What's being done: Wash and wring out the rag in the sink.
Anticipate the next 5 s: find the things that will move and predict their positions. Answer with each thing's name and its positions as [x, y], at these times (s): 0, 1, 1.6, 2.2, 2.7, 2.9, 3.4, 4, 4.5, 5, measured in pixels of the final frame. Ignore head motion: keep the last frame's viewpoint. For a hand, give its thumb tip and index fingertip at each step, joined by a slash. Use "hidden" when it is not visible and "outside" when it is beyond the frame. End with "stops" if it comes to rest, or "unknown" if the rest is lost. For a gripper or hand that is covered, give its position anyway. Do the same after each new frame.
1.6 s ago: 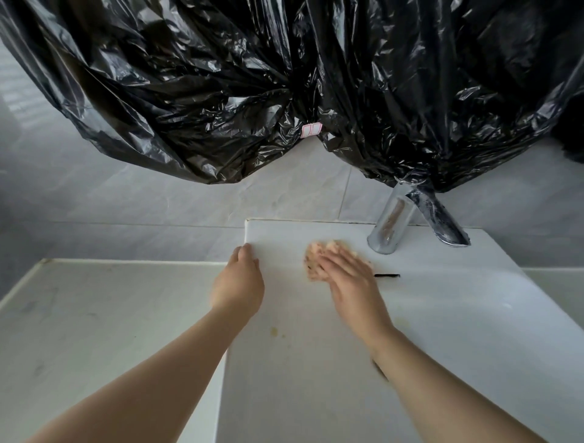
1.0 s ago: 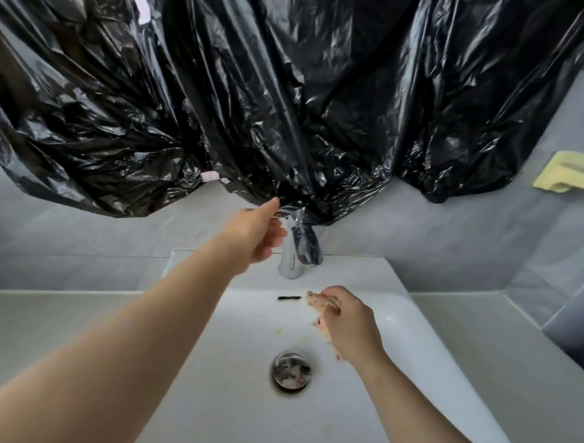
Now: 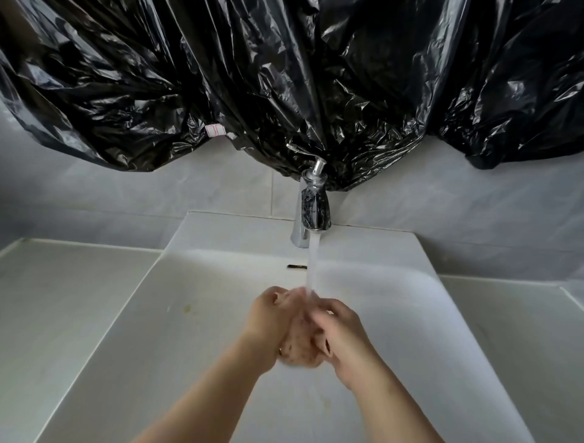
pink speckled rag: [300, 333] [296, 317] [289, 306] [300, 327] [298, 316] [294, 323] [303, 326] [259, 324] [202, 309] [248, 301]
left hand: [299, 288]/[298, 303] [303, 300]/[301, 301] [288, 292]/[297, 297] [304, 293]/[312, 304] [301, 294]/[315, 302] [299, 296]/[312, 309] [308, 299]/[312, 310] [252, 296]/[267, 309] [198, 284]/[206, 296] [253, 308]/[254, 297]
right hand: [303, 297]/[301, 307] [302, 290]/[297, 296] [290, 299]/[289, 289] [310, 285]/[305, 296] [298, 286]/[296, 291] [299, 283]/[298, 299] [309, 290]/[313, 284] [272, 296]/[273, 305] [208, 283]/[209, 289] [263, 291]/[266, 284]

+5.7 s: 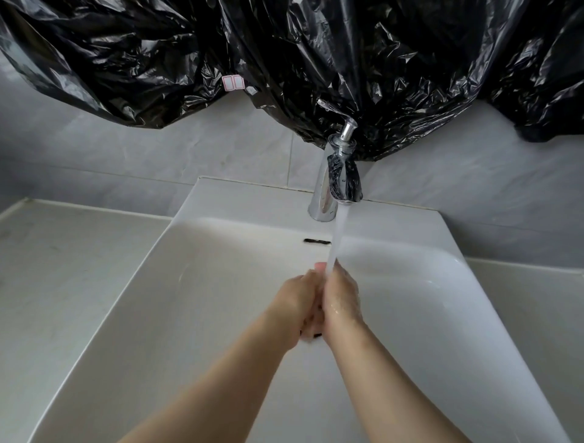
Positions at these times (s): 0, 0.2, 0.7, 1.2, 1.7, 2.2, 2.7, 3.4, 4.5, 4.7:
pink speckled rag: [317, 303] [306, 284] [322, 306] [325, 289] [322, 307] [328, 296] [294, 270] [322, 321] [315, 318] [316, 324]
chrome faucet lever: [338, 111] [338, 111] [338, 111] [338, 111] [338, 111] [338, 111] [323, 133] stops
left hand: [319, 273]/[326, 294] [326, 284]/[335, 286] [332, 280]/[327, 287] [319, 278]/[329, 284] [328, 269]/[335, 294] [335, 265]/[337, 285] [303, 260]/[292, 248] [321, 351]/[321, 334] [309, 315]/[311, 301] [294, 314]/[304, 312]
right hand: [325, 260]/[311, 269] [316, 266]/[315, 278] [335, 266]/[330, 277] [328, 270]/[328, 263] [330, 256]/[310, 276] [375, 217]/[361, 206] [334, 155]/[305, 120] [325, 317]/[327, 292] [322, 320]/[322, 299] [332, 321]/[321, 320]

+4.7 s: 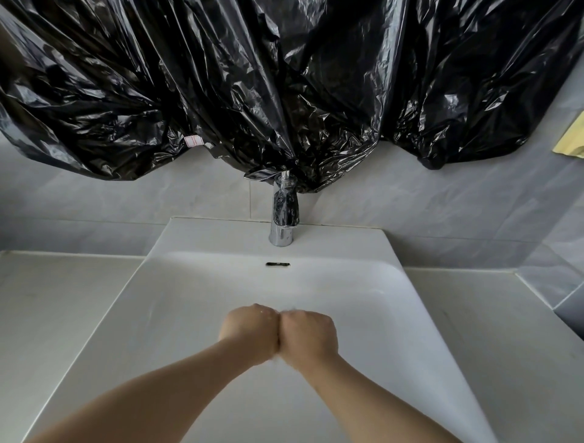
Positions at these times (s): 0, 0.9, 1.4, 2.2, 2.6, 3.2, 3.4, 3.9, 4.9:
pink speckled rag: [278, 336] [264, 340] [292, 321] [288, 313] [296, 323] [294, 320] [300, 317] [271, 307] [287, 341]
left hand: [258, 329]/[268, 327] [276, 347]/[274, 329] [274, 308]/[280, 314] [295, 337]/[295, 307] [290, 320]/[297, 315] [300, 331]/[300, 312] [280, 285]/[279, 295] [268, 212]/[278, 225] [269, 340]/[278, 306]
right hand: [291, 331]/[282, 332] [285, 334]/[267, 292] [304, 317]/[303, 323] [293, 308]/[291, 286] [293, 278]/[299, 301] [312, 292]/[314, 299] [323, 296]/[322, 285] [289, 283]/[305, 279] [298, 292]/[327, 286]

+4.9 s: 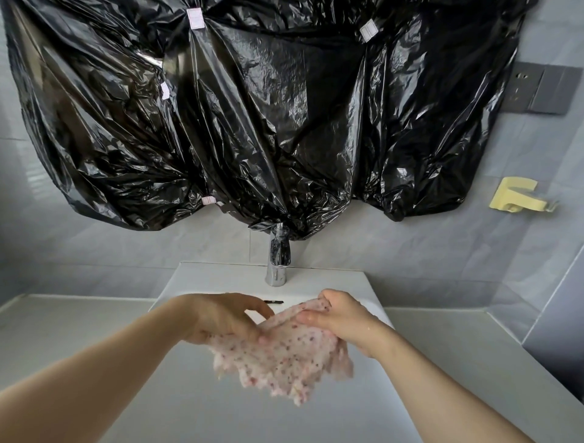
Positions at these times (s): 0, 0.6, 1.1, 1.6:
pink speckled rag: [281, 354] [276, 327] [273, 348] [315, 339]
left hand: [268, 349]/[274, 327] [238, 301]/[237, 287] [262, 319]/[252, 325] [303, 306]/[310, 308]
right hand: [290, 315]/[313, 311] [319, 313]/[325, 296] [306, 333]/[319, 340] [325, 289]/[318, 295]

